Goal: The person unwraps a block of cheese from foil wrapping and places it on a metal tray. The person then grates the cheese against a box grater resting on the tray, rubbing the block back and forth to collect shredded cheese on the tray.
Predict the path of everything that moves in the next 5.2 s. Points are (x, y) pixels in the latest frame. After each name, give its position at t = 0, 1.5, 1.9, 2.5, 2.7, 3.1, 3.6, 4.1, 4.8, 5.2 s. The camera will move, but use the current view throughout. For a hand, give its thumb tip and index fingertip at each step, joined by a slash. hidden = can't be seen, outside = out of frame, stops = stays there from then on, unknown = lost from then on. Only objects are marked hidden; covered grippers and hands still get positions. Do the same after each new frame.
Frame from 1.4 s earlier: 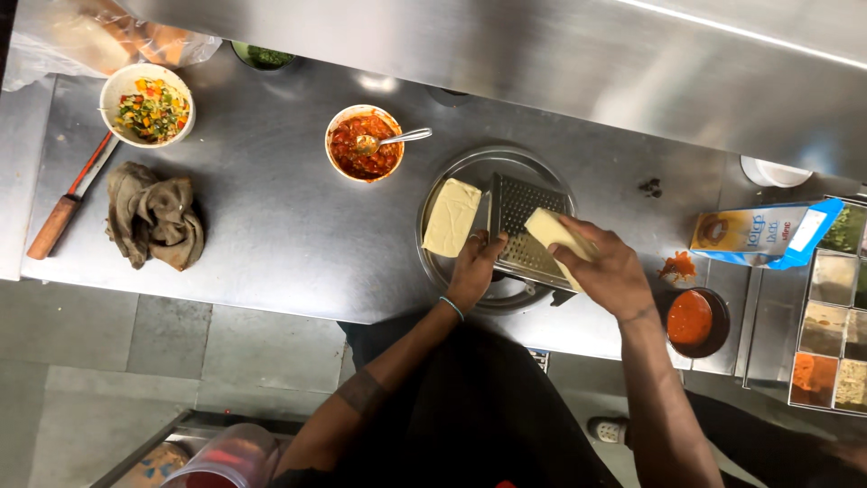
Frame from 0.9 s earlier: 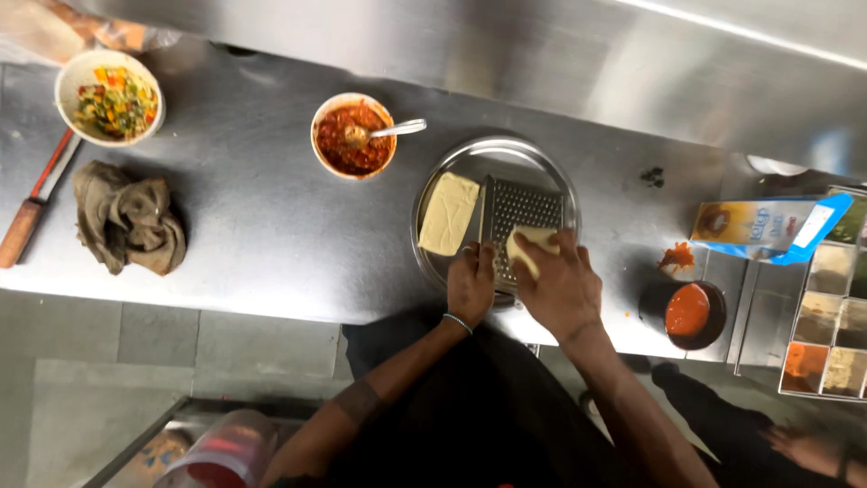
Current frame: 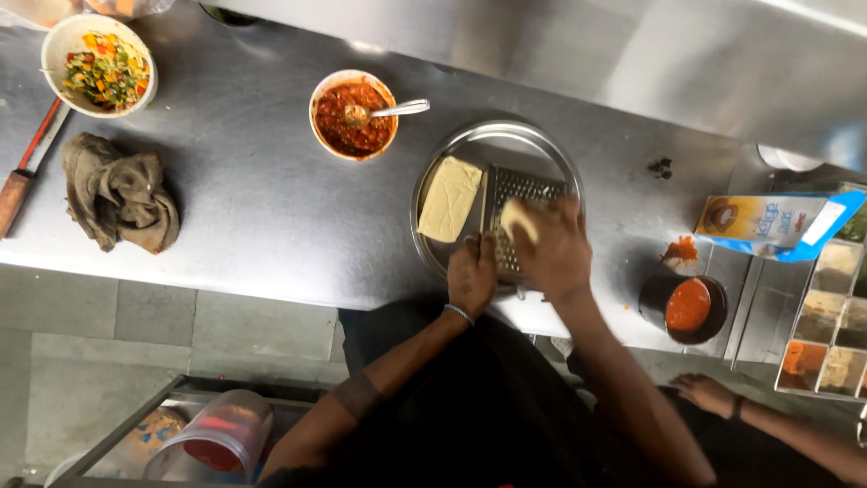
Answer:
pale yellow cheese block: (520, 224) (534, 185) (532, 248) (534, 257) (535, 199) (539, 250) (537, 241) (547, 260) (580, 228) (548, 253)
steel box grater: (524, 224) (545, 246) (543, 247) (547, 247) stops
left hand: (489, 234)/(488, 249) (500, 248)/(503, 262) (510, 257)/(509, 252) (512, 264)/(512, 253) (513, 263)/(513, 255) (509, 264)/(509, 258) (510, 269)/(512, 261) (510, 262)/(513, 268) (511, 263)/(514, 270) (511, 269)/(516, 271)
right hand: (515, 228)/(514, 201) (530, 175)/(539, 157) (529, 256)/(537, 234) (539, 261)/(544, 245) (535, 191)/(544, 181) (536, 261)/(547, 233) (521, 242)/(537, 227) (530, 261)/(546, 234) (575, 195)/(573, 191) (535, 254)/(539, 224)

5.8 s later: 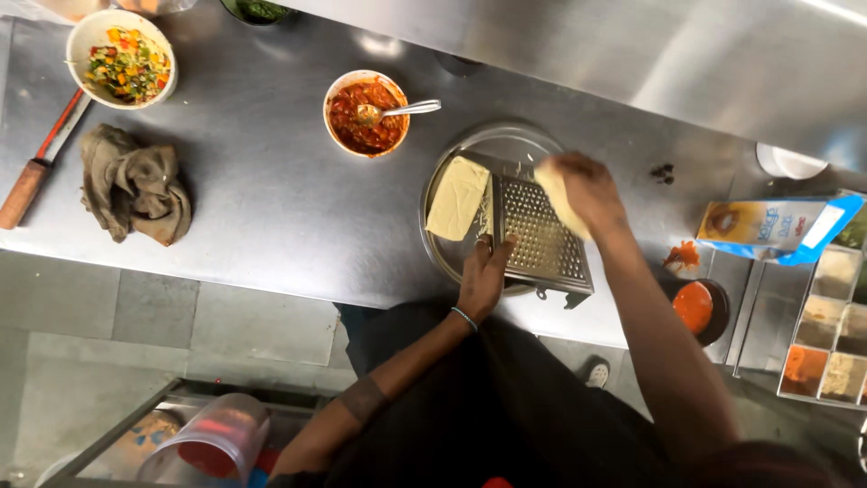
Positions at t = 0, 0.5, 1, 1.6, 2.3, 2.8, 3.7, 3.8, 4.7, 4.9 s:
pale yellow cheese block: (561, 197) (518, 189) (519, 225) (546, 237) (540, 233) (526, 182) (524, 182) (525, 174) (551, 185) (533, 239)
steel box grater: (539, 232) (535, 236) (533, 234) (545, 240) (546, 239) (545, 241) (543, 248) stops
right hand: (559, 168)/(546, 159) (520, 173)/(520, 174) (521, 216)/(520, 199) (537, 207)/(530, 196) (533, 202)/(524, 198) (526, 146)/(515, 151) (513, 181)/(518, 168) (514, 167)/(513, 154) (554, 145)/(538, 145) (543, 220)/(535, 206)

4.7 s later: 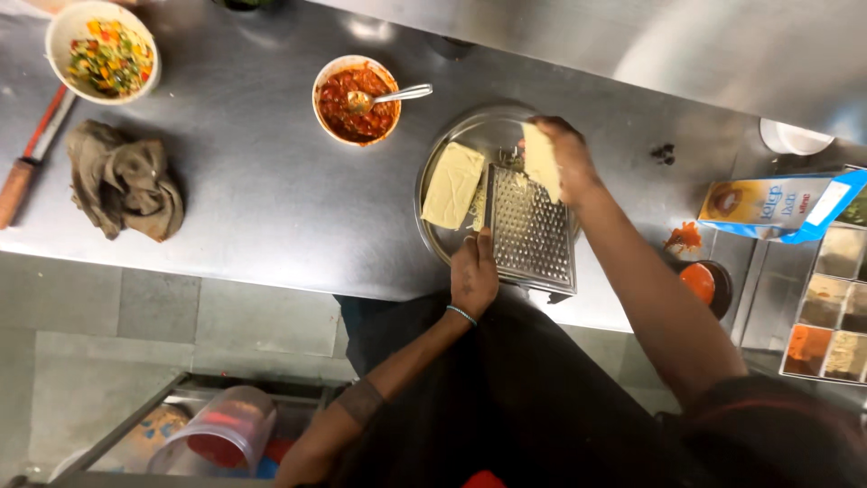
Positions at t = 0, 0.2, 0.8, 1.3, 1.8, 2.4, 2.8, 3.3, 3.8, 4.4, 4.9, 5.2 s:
pale yellow cheese block: (540, 160) (521, 214) (547, 163) (503, 175) (508, 223) (533, 207) (510, 172) (504, 223) (537, 168) (522, 150) (544, 231) (518, 229)
right hand: (542, 118)/(526, 119) (530, 193)/(523, 180) (556, 121)/(533, 124) (506, 155)/(507, 152) (515, 208)/(515, 181) (539, 194)/(529, 186) (518, 149)/(513, 145) (513, 210)/(511, 181) (538, 146)/(529, 155) (524, 127)/(518, 139) (549, 194)/(545, 192) (521, 211)/(511, 197)

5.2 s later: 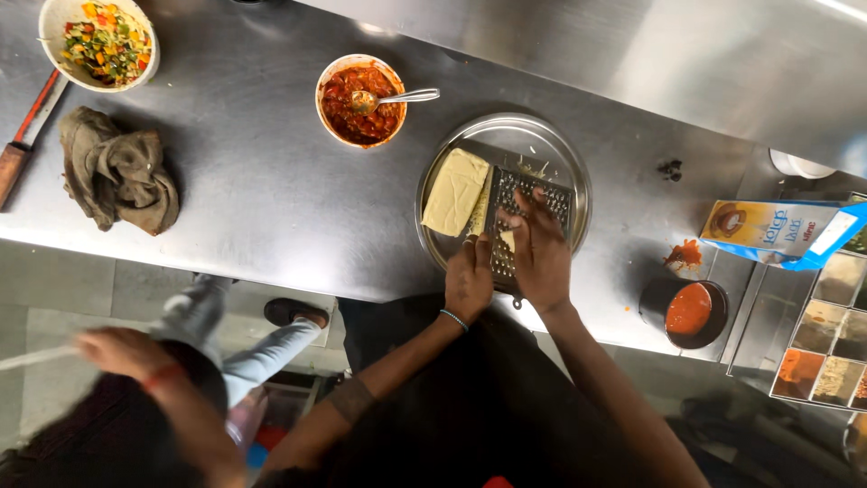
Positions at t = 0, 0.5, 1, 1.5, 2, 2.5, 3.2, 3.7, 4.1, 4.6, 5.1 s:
pale yellow cheese block: (511, 239) (513, 197) (514, 162) (530, 166) (546, 170) (500, 199) (534, 194) (559, 190) (500, 210) (548, 208) (509, 189)
right hand: (515, 220)/(505, 206) (502, 225)/(502, 202) (514, 144)/(516, 148) (503, 198)/(509, 184) (545, 136)/(531, 143) (511, 173)/(511, 163) (506, 200)/(519, 166) (547, 154)/(530, 163) (514, 172)/(512, 165) (537, 206)/(543, 191) (521, 155)/(521, 150)

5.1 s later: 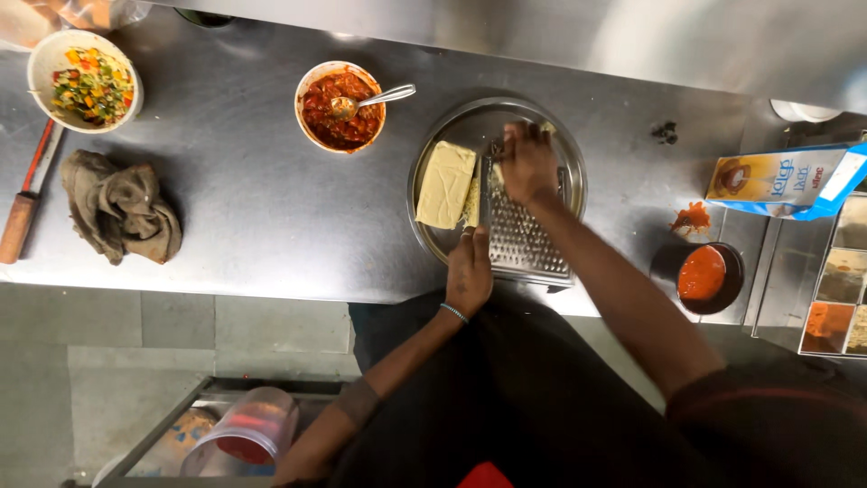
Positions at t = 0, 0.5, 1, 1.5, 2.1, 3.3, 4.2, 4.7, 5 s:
pale yellow cheese block: (501, 171) (496, 234) hidden hidden hidden hidden hidden hidden hidden
right hand: (508, 134)/(509, 131) (498, 190)/(510, 155) (516, 160)/(503, 151) (503, 136)/(508, 133) (489, 184)/(507, 149) (533, 94)/(536, 76) (415, 174)/(454, 126) (473, 145)/(471, 144) (464, 153)/(462, 149)

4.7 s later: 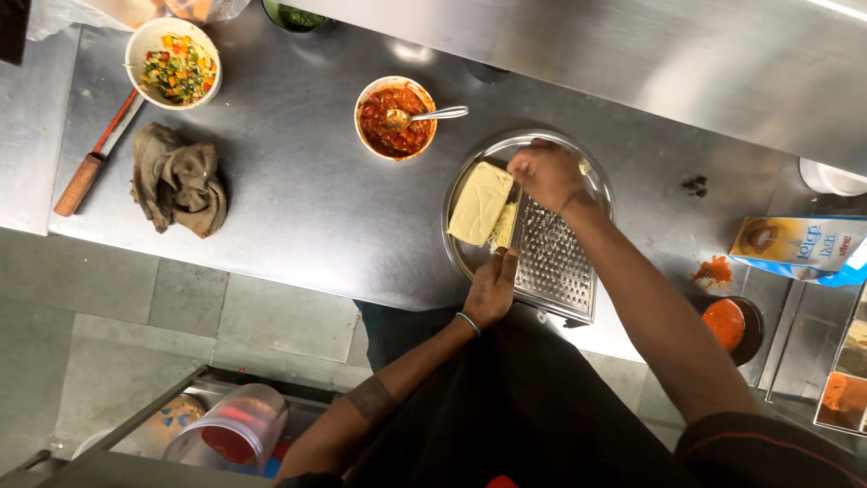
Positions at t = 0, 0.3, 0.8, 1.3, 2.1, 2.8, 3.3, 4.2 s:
pale yellow cheese block: (480, 203) (480, 203) (480, 203) (480, 203) (480, 203) (476, 207) (478, 208) (578, 265)
right hand: (510, 169)/(508, 167) (501, 174)/(499, 171) (501, 173)/(504, 173) (607, 131)/(608, 126) (502, 217)/(475, 182) (498, 220)/(464, 180) (494, 227)/(471, 173) (565, 265)/(612, 248)

